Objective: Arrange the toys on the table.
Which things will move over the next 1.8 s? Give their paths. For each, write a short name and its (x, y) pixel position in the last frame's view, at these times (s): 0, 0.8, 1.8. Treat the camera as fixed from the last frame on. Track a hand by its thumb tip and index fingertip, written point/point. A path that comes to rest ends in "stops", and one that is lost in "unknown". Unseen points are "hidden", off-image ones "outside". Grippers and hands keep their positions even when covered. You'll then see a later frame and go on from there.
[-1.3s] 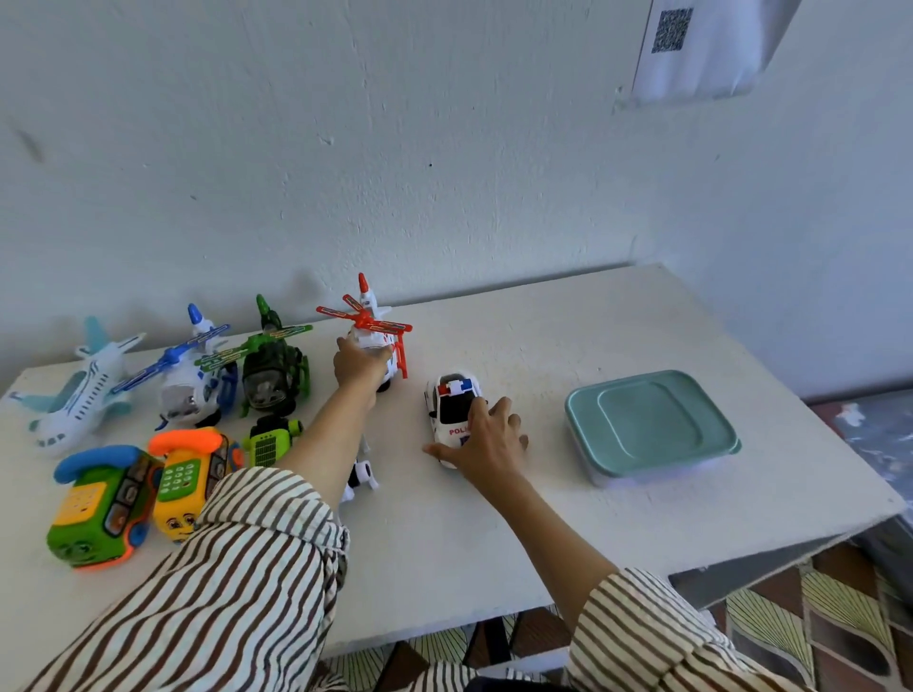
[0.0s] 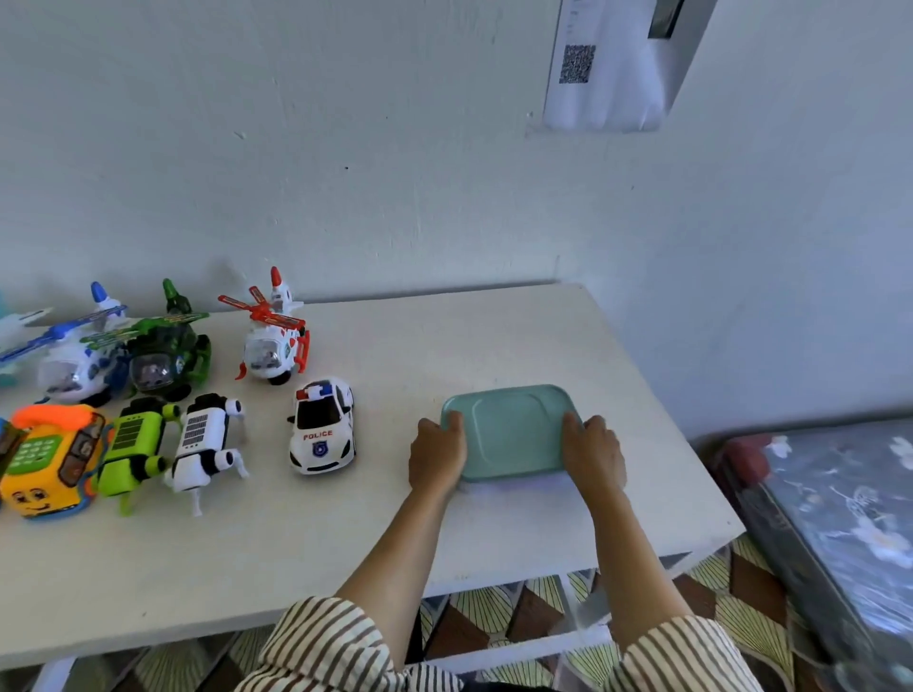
plastic container with green lid: (511, 432) (289, 358) outside
left hand: (451, 412)/(444, 433) (196, 348)/(213, 376) outside
right hand: (573, 414)/(583, 433) (383, 324)/(393, 328) outside

